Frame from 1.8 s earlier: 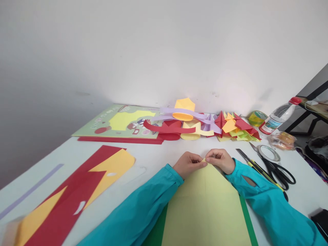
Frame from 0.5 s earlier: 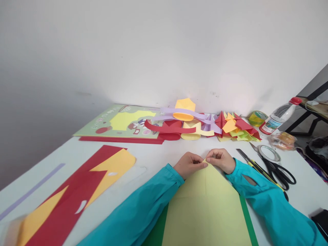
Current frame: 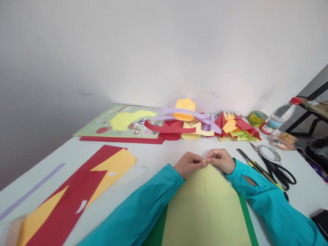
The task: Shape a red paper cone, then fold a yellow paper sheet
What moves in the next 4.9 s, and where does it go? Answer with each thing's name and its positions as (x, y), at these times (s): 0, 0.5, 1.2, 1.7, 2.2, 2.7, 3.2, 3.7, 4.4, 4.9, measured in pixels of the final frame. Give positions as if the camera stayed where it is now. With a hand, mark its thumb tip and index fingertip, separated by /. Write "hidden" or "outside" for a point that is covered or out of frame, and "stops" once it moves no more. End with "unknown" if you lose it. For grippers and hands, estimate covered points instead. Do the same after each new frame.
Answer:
left hand: (210, 164)/(205, 170) (210, 164)/(205, 169) (209, 164)/(204, 171) (210, 164)/(202, 171) (210, 167)/(204, 172) (210, 162)/(201, 170) (209, 162)/(204, 170) (204, 165)/(202, 169) (183, 170)/(180, 177) (205, 163)/(202, 163)
right hand: (205, 160)/(207, 161) (204, 159)/(206, 160) (205, 157)/(207, 159) (205, 159)/(207, 161) (208, 154)/(210, 157) (205, 159)/(207, 159) (208, 155)/(210, 157) (214, 151)/(215, 152) (216, 147)/(217, 149) (212, 153)/(213, 154)

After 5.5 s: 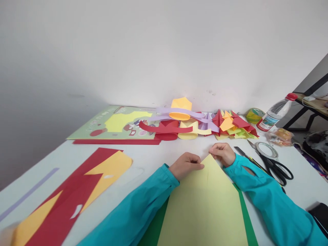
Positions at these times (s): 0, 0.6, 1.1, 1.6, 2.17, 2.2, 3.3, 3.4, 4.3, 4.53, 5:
pale yellow paper sheet: (204, 205) (204, 206) (205, 205) (205, 207) (205, 206) (205, 206) (199, 201) (198, 201) (198, 201) (202, 206) (205, 199)
left hand: (207, 167)/(198, 170) (208, 164)/(200, 170) (207, 161)/(201, 167) (208, 162)/(195, 168) (206, 160)/(199, 167) (206, 159)/(200, 166) (193, 146)/(192, 149) (191, 144)/(190, 147) (192, 144)/(190, 147) (202, 152)/(199, 158) (198, 155)/(193, 156)
right hand: (208, 151)/(210, 154) (205, 156)/(210, 157) (205, 156)/(207, 158) (203, 157)/(205, 158) (203, 158)/(205, 159) (203, 158)/(205, 159) (206, 160)/(208, 159) (207, 159)/(209, 159) (213, 147)/(216, 155) (204, 165)/(205, 165) (209, 151)/(211, 156)

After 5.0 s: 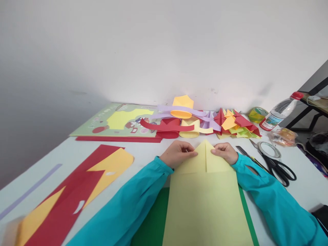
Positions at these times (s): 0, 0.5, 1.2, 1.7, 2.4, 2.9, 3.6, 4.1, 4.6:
pale yellow paper sheet: (206, 198) (199, 199) (204, 203) (205, 202) (203, 201) (204, 201) (208, 206) stops
left hand: (200, 154)/(195, 155) (191, 159)/(185, 161) (203, 160)/(202, 163) (194, 165)/(190, 170) (185, 169)/(180, 168) (191, 166)/(182, 166) (204, 164)/(200, 167) (205, 163)/(201, 167) (205, 160)/(203, 163)
right hand: (211, 150)/(213, 155) (206, 158)/(205, 149) (206, 159)/(206, 156) (210, 150)/(211, 152) (211, 148)/(212, 150) (210, 150)/(211, 152) (206, 157)/(208, 158) (206, 154)/(207, 158) (205, 159)/(206, 159)

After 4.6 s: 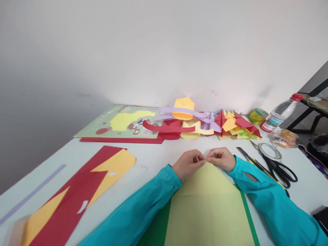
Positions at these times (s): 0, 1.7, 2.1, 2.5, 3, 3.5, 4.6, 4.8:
left hand: (206, 161)/(204, 164) (201, 165)/(199, 167) (193, 168)/(192, 170) (187, 169)/(187, 171) (182, 171)/(181, 173) (187, 171)/(181, 175) (209, 161)/(203, 168) (208, 161)/(202, 168)
right hand: (205, 160)/(207, 160) (212, 153)/(213, 154) (214, 149)/(215, 151) (216, 148)/(216, 149) (216, 147)/(217, 149) (214, 150)/(215, 152) (209, 152)/(212, 159) (209, 154)/(210, 159)

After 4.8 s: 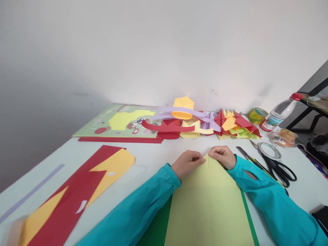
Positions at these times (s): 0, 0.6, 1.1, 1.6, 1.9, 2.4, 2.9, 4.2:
pale yellow paper sheet: (209, 205) (208, 205) (204, 200) (203, 202) (202, 202) (208, 205) (212, 203) (206, 203)
left hand: (208, 160)/(201, 167) (208, 160)/(202, 166) (197, 146)/(193, 152) (203, 149)/(192, 156) (199, 146)/(193, 155) (193, 151)/(197, 153) (205, 170)/(207, 159) (206, 169)/(206, 160)
right hand: (208, 153)/(210, 158) (206, 158)/(210, 159) (210, 154)/(211, 157) (206, 163)/(210, 163) (207, 161)/(210, 163) (215, 163)/(218, 169) (219, 170)/(225, 173) (218, 192)/(213, 184)

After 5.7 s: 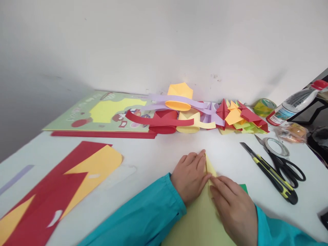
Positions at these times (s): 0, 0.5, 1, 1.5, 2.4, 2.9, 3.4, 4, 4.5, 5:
left hand: (208, 171)/(206, 157) (208, 171)/(207, 157) (207, 170)/(208, 158) (207, 170)/(207, 157) (206, 171)/(207, 158) (209, 176)/(208, 158) (208, 176)/(207, 159) (209, 176)/(208, 159) (210, 178)/(206, 161) (210, 181)/(206, 161)
right hand: (215, 195)/(208, 188) (215, 190)/(208, 176) (215, 189)/(207, 174) (214, 189)/(206, 173) (217, 185)/(206, 172) (214, 187)/(206, 170) stops

